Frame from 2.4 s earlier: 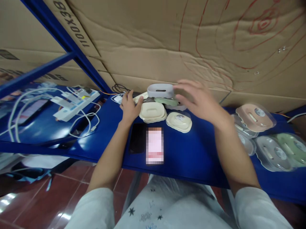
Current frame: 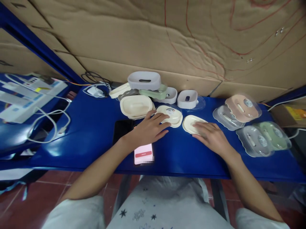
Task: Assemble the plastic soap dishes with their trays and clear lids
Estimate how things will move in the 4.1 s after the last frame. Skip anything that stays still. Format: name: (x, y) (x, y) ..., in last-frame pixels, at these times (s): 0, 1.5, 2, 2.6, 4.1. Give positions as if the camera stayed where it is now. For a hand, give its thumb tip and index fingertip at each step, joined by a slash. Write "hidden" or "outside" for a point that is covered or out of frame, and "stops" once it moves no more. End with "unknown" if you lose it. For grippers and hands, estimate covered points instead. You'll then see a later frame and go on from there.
peach soap dish: (242, 108) (213, 104) (166, 111) (163, 109) (183, 91)
cream soap tray: (195, 125) (181, 101) stops
clear plastic lid: (246, 105) (220, 98) (179, 93) hidden hidden
left hand: (166, 130)/(169, 126) (174, 139)/(175, 106) (168, 120)/(168, 106) (165, 116)/(163, 104) (167, 119)/(163, 101)
right hand: (195, 134)/(193, 127) (208, 111)/(211, 85) (170, 111)/(163, 82) (170, 108)/(163, 100) (168, 125)/(163, 118)

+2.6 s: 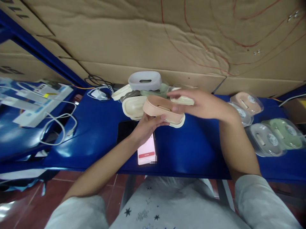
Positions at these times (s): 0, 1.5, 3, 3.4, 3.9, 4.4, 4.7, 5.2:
peach soap dish: (164, 110) (186, 89) stops
gray soap dish: (264, 140) (264, 140) (259, 138) (221, 145) (193, 143) (189, 139) (189, 138) (224, 118)
gray soap dish: (241, 115) (241, 115) (241, 115) (241, 115) (241, 115) (241, 115) (241, 115) (234, 114)
cream soap tray: hidden (161, 110) (168, 112) stops
clear plastic lid: (270, 139) (270, 139) (263, 137) (225, 144) (201, 122) stops
left hand: (166, 116)/(164, 104) (167, 120)/(163, 101) (167, 124)/(170, 121) (172, 132)/(174, 130) (179, 147)/(185, 140) (179, 149)/(179, 149) (179, 146)/(180, 147) (177, 154)/(181, 154)
right hand: (171, 109)/(164, 100) (170, 126)/(164, 119) (249, 143)/(269, 128) (221, 154)/(229, 133) (202, 132)/(199, 118) (189, 162)/(184, 144) (193, 152)/(183, 142) (232, 124)/(227, 121)

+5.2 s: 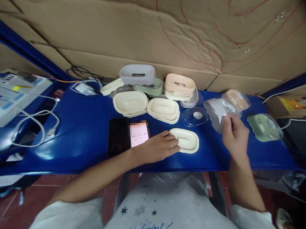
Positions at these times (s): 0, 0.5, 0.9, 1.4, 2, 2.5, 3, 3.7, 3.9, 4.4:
gray soap dish: (218, 114) (207, 97) stops
gray soap dish: (224, 109) (221, 108) (222, 112) (231, 104) (156, 107) (160, 108) (160, 106) (158, 104) (159, 104) (156, 97)
cream soap tray: (184, 141) (172, 108) (167, 107) (167, 107) hidden hidden hidden hidden hidden hidden
clear plastic lid: (228, 109) (227, 110) (227, 110) (245, 106) (200, 117) (194, 116) (195, 119) (183, 81) (186, 78) (186, 78)
left hand: (173, 150)/(176, 150) (161, 120)/(169, 121) (157, 114)/(161, 112) (176, 142)/(180, 118) (159, 126)/(139, 87) (165, 119)/(149, 90) (162, 118)/(145, 88) (159, 114)/(143, 87) (157, 113)/(143, 89) (155, 109)/(145, 88)
right hand: (225, 120)/(220, 117) (220, 100)/(218, 94) (218, 119)/(223, 103) (225, 118)/(246, 97) (196, 125)/(196, 107) (193, 128)/(188, 116) (194, 130)/(189, 115) (175, 81)/(174, 66) (170, 95)/(159, 88) (162, 99)/(163, 101)

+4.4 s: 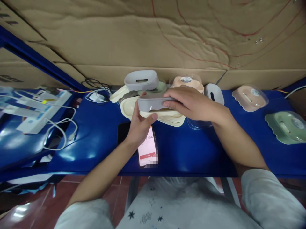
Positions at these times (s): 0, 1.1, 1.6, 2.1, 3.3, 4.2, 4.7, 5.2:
gray soap dish: (157, 102) (192, 81) stops
peach soap dish: (250, 98) hidden (247, 98) (256, 79) (134, 95) (173, 73) stops
cream soap tray: (160, 114) (170, 107) stops
cream soap tray: hidden hidden hidden hidden hidden (135, 93) (140, 98) (133, 110)
clear plastic lid: (253, 95) hidden (253, 95) (272, 75) (177, 98) (172, 103) stops
left hand: (157, 115)/(147, 94) (163, 118)/(157, 100) (166, 121)/(164, 107) (176, 140)/(166, 105) (145, 110)/(111, 80) (132, 102)/(114, 84) (126, 113)/(124, 83) (137, 126)/(121, 103)
right hand: (163, 104)/(165, 106) (210, 75)/(205, 60) (241, 102)/(251, 90) (242, 104)/(275, 78) (175, 113)/(170, 89) (175, 84)/(169, 69) (164, 114)/(154, 103) (226, 107)/(227, 97)

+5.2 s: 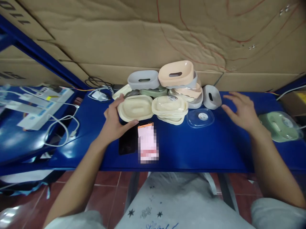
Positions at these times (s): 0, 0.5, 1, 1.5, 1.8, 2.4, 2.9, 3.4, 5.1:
gray soap dish: (212, 97) (212, 97) (212, 97) (212, 97) (212, 97) (218, 101) (224, 100) (226, 100) (170, 70)
green soap dish: (281, 127) (281, 127) (281, 127) (281, 127) (281, 127) (281, 127) (281, 127) (281, 127) (272, 127)
cream soap tray: (136, 107) (140, 109) (142, 107) (142, 107) (138, 113) (142, 109) stops
clear plastic lid: (285, 124) (285, 124) (285, 124) (285, 124) (285, 124) (285, 124) (285, 124) (285, 124) (273, 123)
left hand: (139, 123)/(125, 100) (139, 123)/(130, 102) (141, 119)/(132, 100) (141, 118)/(140, 101) (136, 124)/(137, 108) (143, 118)/(139, 102) (139, 98)/(138, 92) (139, 104)/(141, 101) (143, 108)/(143, 99)
right hand: (224, 106)/(224, 97) (219, 113)/(217, 104) (217, 114)/(216, 103) (215, 114)/(216, 103) (215, 115)/(215, 103) (216, 112)/(220, 109) (219, 110)/(223, 104) (225, 108)/(225, 102) (260, 132)/(281, 120)

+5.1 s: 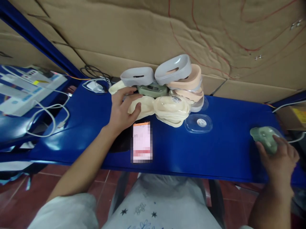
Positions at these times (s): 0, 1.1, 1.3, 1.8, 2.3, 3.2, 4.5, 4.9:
green soap dish: (266, 138) (226, 124) (227, 122) (219, 111) (218, 106) stops
cream soap tray: hidden hidden (224, 129) (224, 129) (224, 129) (224, 126) (192, 140) (186, 143)
clear plastic lid: (270, 135) (229, 103) stops
left hand: (141, 106)/(142, 96) (143, 108)/(143, 105) (143, 107)/(143, 105) (145, 111)/(148, 109) (145, 112)/(148, 111) (146, 112)/(145, 113) (178, 158)/(184, 156) (172, 153)/(177, 155)
right hand: (254, 142)/(276, 133) (220, 127)/(222, 117) (226, 124)/(223, 117) (217, 119)/(217, 110) (221, 114)/(219, 111) (224, 115)/(223, 124) (191, 157)/(188, 157) (215, 118)/(212, 106)

